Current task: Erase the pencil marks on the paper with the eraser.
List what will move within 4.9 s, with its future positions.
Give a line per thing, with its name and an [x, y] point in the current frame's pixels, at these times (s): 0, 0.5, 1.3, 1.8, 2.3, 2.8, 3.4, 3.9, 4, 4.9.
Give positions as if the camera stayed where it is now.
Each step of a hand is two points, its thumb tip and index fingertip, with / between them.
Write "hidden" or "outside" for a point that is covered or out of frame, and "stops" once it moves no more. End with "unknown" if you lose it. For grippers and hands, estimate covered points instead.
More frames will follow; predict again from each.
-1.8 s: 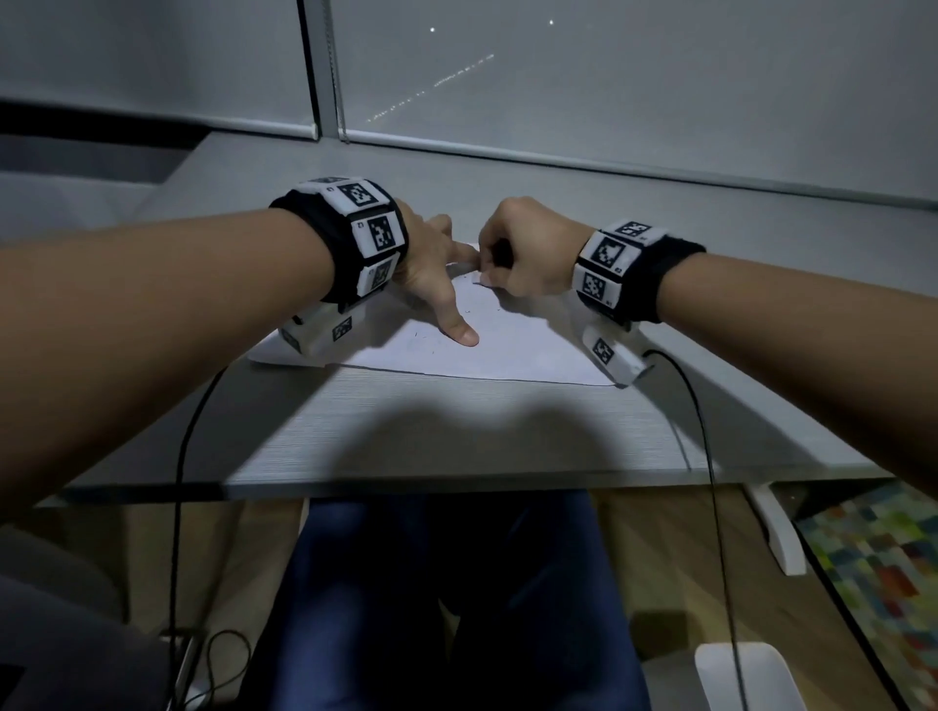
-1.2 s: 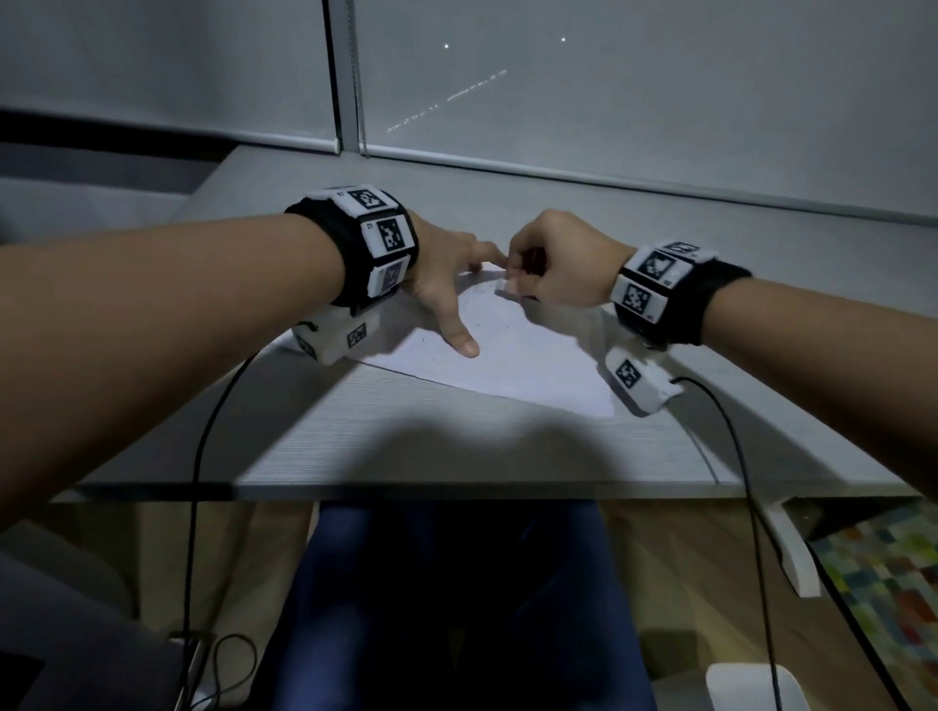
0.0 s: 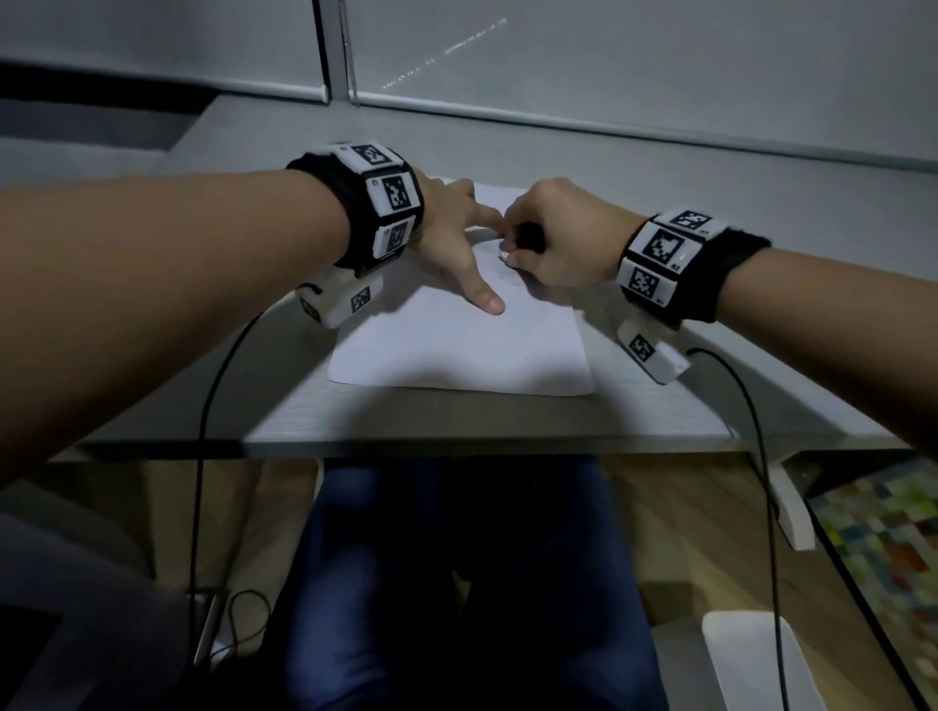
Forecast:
small white eraser: [504, 257] [497, 249] [506, 243] [497, 277] [505, 272] [520, 228] [519, 235] [520, 233] [520, 237] [522, 268]
left hand: [519, 314]/[509, 232] [513, 302]/[501, 222] [509, 308]/[508, 219] [518, 315]/[512, 228] [513, 312]/[514, 238] [532, 312]/[524, 218] [523, 307]/[520, 218] [522, 306]/[519, 218] [523, 309]/[519, 223] [531, 318]/[523, 230]
right hand: [514, 256]/[521, 260] [507, 249]/[517, 256] [516, 245]/[522, 249] [507, 273]/[517, 275] [514, 270]/[530, 275] [527, 228]/[536, 230] [527, 235]/[539, 242] [534, 232]/[543, 243] [534, 237]/[542, 247] [535, 263]/[549, 273]

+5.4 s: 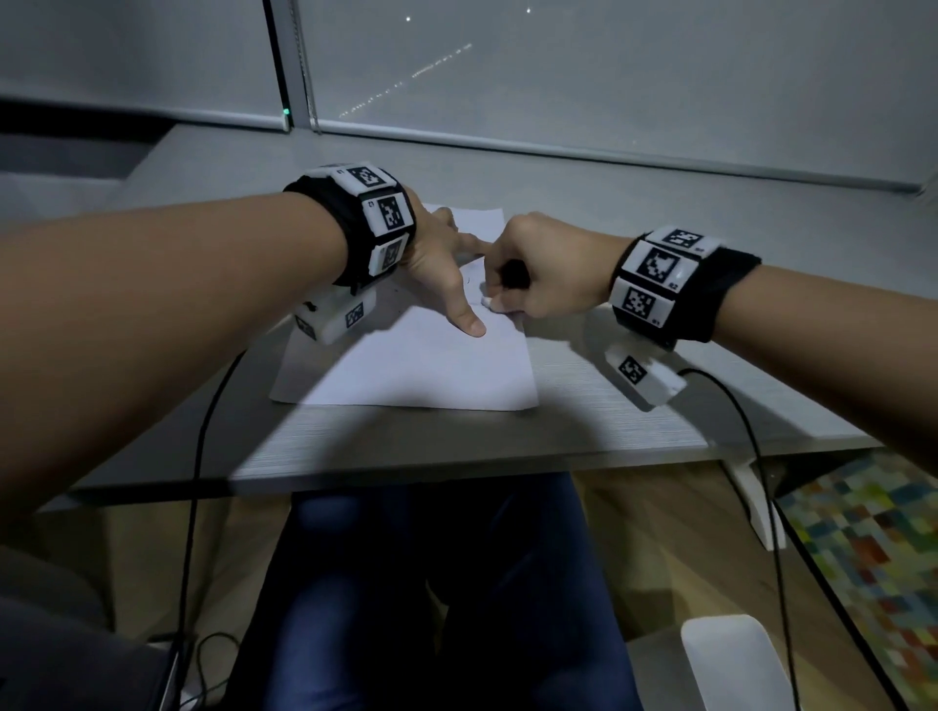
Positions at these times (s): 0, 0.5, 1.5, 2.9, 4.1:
small white eraser: [487, 302] [484, 275] hidden [479, 255] [437, 276]
left hand: [487, 327]/[481, 238] [484, 332]/[480, 247] [473, 335]/[464, 299] [453, 322]/[436, 247] [454, 331]/[447, 260]
right hand: [494, 301]/[511, 306] [495, 272]/[499, 281] [472, 293]/[486, 297] [482, 256]/[496, 256] [449, 269]/[454, 276]

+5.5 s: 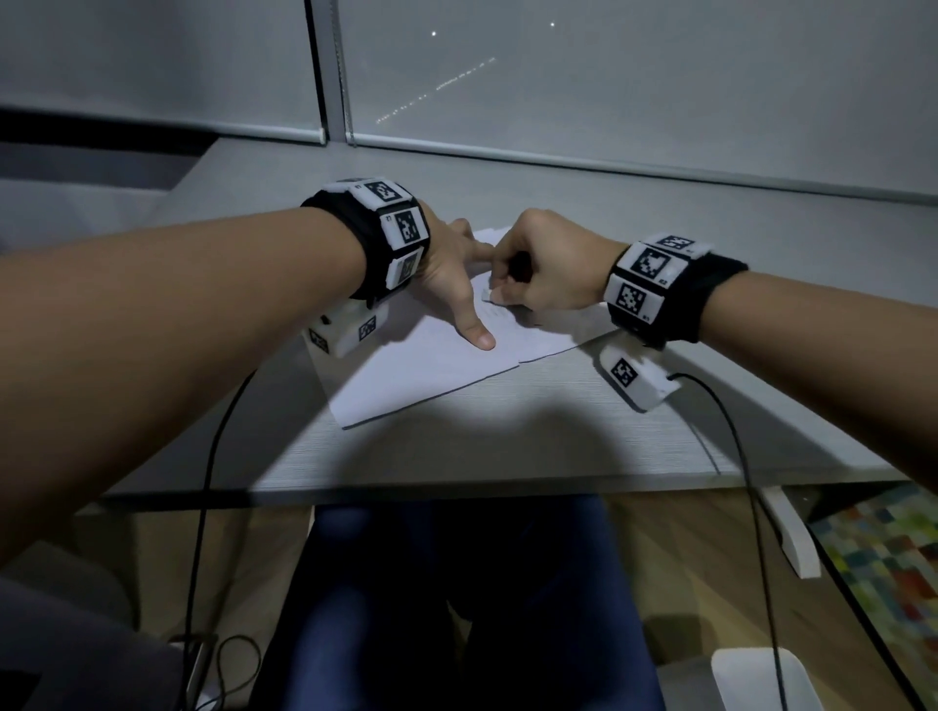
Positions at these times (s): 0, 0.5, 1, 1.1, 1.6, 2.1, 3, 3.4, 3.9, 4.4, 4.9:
small white eraser: [488, 295] [485, 287] [490, 283] [492, 286] [489, 302] [519, 262] [504, 273] [509, 280] [505, 301] [505, 308] [521, 282]
left hand: [497, 349]/[502, 260] [492, 346]/[497, 260] [494, 345]/[500, 257] [496, 344]/[499, 259] [501, 350]/[500, 267] [493, 348]/[487, 254] [508, 361]/[508, 263] [501, 347]/[518, 253] [491, 343]/[512, 258] [512, 344]/[520, 259] [537, 346]/[524, 275]
right hand: [497, 292]/[510, 296] [494, 286]/[504, 289] [500, 286]/[507, 290] [501, 285]/[510, 290] [499, 300]/[510, 302] [523, 262]/[537, 265] [510, 275]/[522, 279] [521, 281]/[528, 284] [513, 298]/[523, 301] [511, 306]/[520, 305] [529, 280]/[540, 282]

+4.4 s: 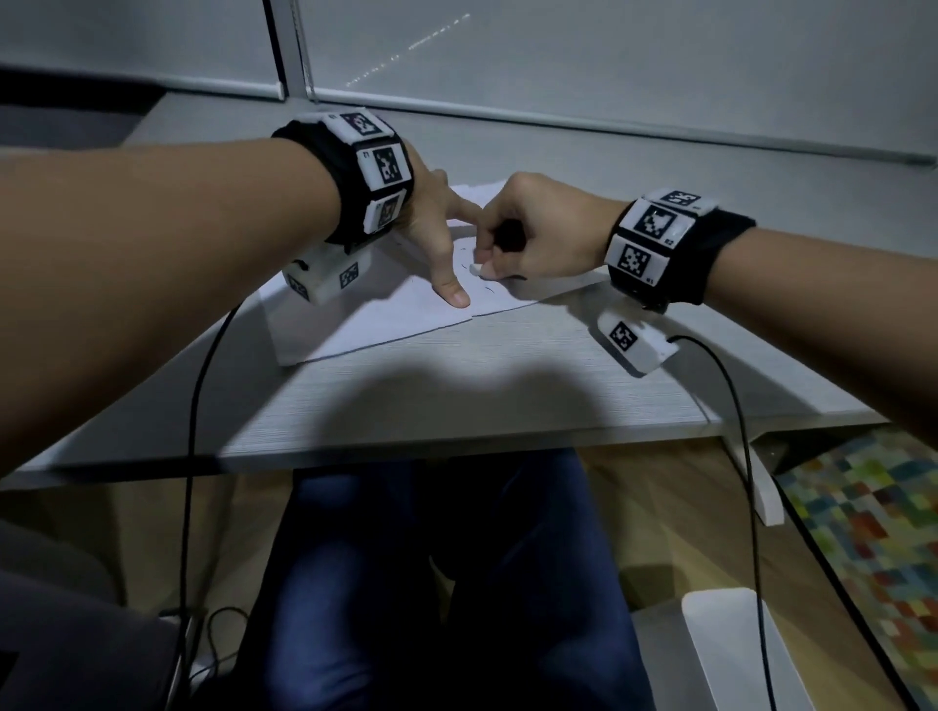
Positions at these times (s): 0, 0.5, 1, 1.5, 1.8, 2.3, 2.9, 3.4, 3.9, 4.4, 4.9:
white sheet of paper: [428, 274] [407, 293] [410, 293] [411, 292] [413, 292] [440, 269] [431, 271] [428, 274] [447, 259] [448, 265] [450, 269]
small white eraser: [476, 268] [493, 242] [489, 257] [498, 254] [502, 261] [522, 251] [476, 248] [443, 268] [481, 240] [454, 239] [453, 241]
left hand: [483, 304]/[491, 219] [507, 305]/[495, 235] [504, 313]/[493, 223] [502, 303]/[490, 212] [500, 306]/[488, 215] [460, 295]/[431, 224] [476, 304]/[472, 234] [468, 306]/[455, 243] [447, 288]/[414, 199] [457, 288]/[446, 219] [464, 300]/[454, 216]
right hand: [482, 266]/[492, 265] [500, 240]/[512, 242] [494, 255]/[509, 258] [502, 252]/[519, 256] [505, 262]/[523, 266] [519, 249]/[535, 249] [482, 245]/[493, 250] [459, 257]/[468, 264] [490, 237]/[500, 247] [461, 236]/[470, 244] [458, 238]/[469, 242]

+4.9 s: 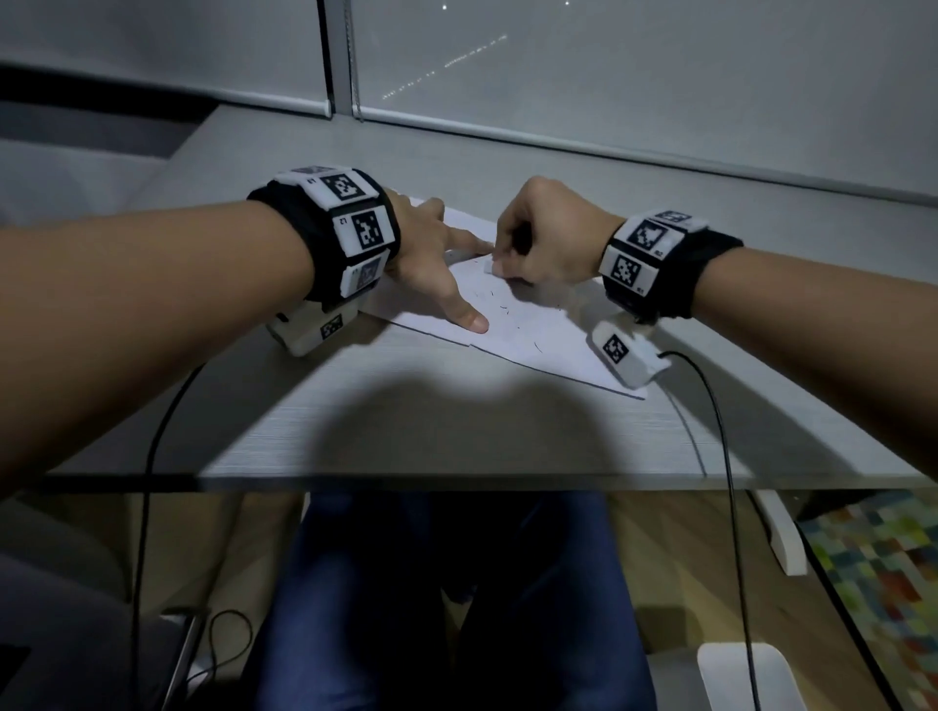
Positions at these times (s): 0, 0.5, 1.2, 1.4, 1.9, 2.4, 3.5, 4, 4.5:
white sheet of paper: [487, 295] [486, 291] [485, 293] [488, 294] [488, 293] [491, 290] [478, 274] [477, 279] [472, 280]
small white eraser: [491, 267] [491, 249] [468, 296] [485, 275] [490, 302] [510, 324] [498, 305] [501, 256] [486, 257]
left hand: [501, 329]/[493, 241] [497, 330]/[489, 235] [498, 332]/[487, 259] [502, 328]/[492, 236] [508, 332]/[494, 235] [508, 323]/[488, 224] [489, 318]/[471, 235] [482, 318]/[487, 241] [481, 315]/[486, 227]
right hand: [496, 264]/[507, 269] [496, 251]/[508, 256] [484, 292]/[492, 298] [491, 274]/[504, 278] [499, 300]/[509, 304] [518, 324]/[524, 320] [510, 302]/[507, 300] [506, 257]/[519, 259] [493, 259]/[502, 262]

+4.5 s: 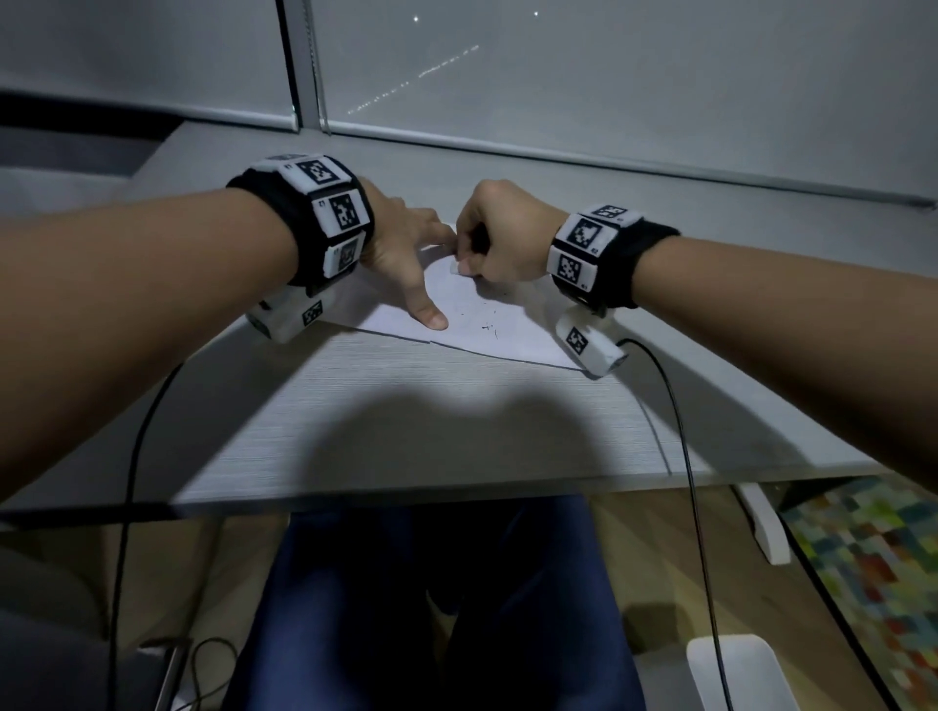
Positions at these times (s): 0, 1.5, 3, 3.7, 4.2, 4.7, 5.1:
white sheet of paper: [443, 290] [446, 294] [458, 305] stops
small white eraser: [456, 267] [485, 238] [510, 278] [505, 278] [516, 275] [503, 297] [497, 278]
left hand: [452, 325]/[455, 237] [444, 331]/[432, 231] [502, 344]/[512, 253] [507, 343]/[508, 251] [500, 339]/[515, 246] [504, 339]/[508, 247] [499, 336]/[498, 252]
right hand: [464, 269]/[472, 271] [493, 239]/[501, 247] [518, 281]/[528, 284] [511, 280]/[520, 282] [524, 277]/[531, 281] [513, 295]/[521, 297] [506, 280]/[512, 285]

